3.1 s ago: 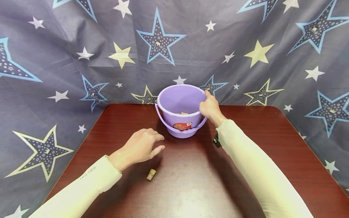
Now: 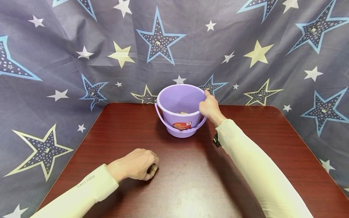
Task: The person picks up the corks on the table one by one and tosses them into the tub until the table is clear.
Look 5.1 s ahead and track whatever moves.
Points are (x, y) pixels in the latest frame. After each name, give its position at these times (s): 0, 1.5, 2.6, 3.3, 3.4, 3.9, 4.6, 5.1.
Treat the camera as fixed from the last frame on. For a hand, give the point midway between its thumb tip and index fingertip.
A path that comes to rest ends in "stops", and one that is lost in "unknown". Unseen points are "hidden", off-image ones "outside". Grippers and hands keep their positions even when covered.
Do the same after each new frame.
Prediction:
tan wine cork: (153, 171) (166, 144) (171, 128) (173, 118) (174, 117) (175, 110) (175, 104) (174, 102)
left hand: (146, 170) (160, 148) (166, 132) (168, 121) (169, 120) (170, 113) (172, 108) (171, 106)

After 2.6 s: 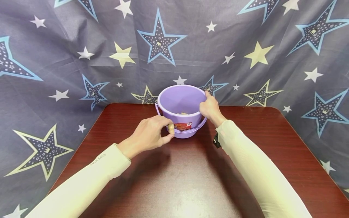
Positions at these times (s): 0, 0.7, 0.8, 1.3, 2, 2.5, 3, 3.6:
tan wine cork: (171, 128) (174, 119) (174, 117) (176, 110) (176, 104) (175, 102) (174, 101) hidden
left hand: (167, 132) (169, 122) (169, 120) (171, 114) (172, 109) stops

